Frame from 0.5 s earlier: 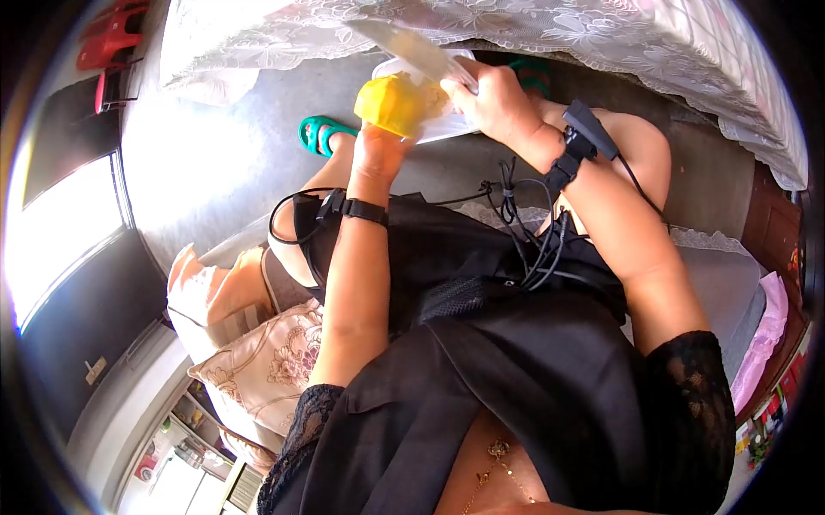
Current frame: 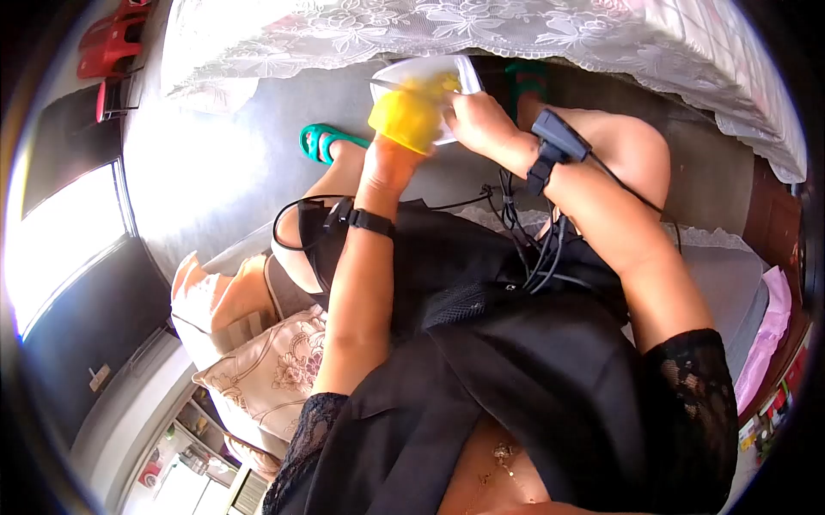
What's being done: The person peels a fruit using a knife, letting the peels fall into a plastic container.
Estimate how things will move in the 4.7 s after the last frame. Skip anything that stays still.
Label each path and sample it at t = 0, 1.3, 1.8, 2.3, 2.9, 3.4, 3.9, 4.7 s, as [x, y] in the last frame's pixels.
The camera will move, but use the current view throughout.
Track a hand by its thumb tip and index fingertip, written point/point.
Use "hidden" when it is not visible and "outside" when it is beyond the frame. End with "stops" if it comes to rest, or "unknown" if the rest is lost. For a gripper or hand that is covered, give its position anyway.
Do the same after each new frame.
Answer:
yellow-green fruit: [405, 120] [398, 128] [400, 128] [390, 123] [395, 126] [386, 119] [379, 118] [239, 132]
steel kitchen knife: [438, 103] [393, 123] [440, 97] [393, 121] [399, 112] [386, 118] [434, 95] [431, 99]
left hand: [394, 113]/[415, 98] [374, 121]/[399, 101] [381, 117]/[404, 101] [354, 114]/[387, 95] [366, 110]/[392, 96] [346, 114]/[381, 91] [335, 112]/[382, 89] [190, 167]/[244, 89]
right hand: [447, 109]/[443, 100] [442, 130]/[426, 105] [470, 117]/[468, 112] [442, 130]/[431, 108] [446, 122]/[439, 106] [431, 132]/[424, 109] [458, 112]/[456, 104] [459, 120]/[462, 101]

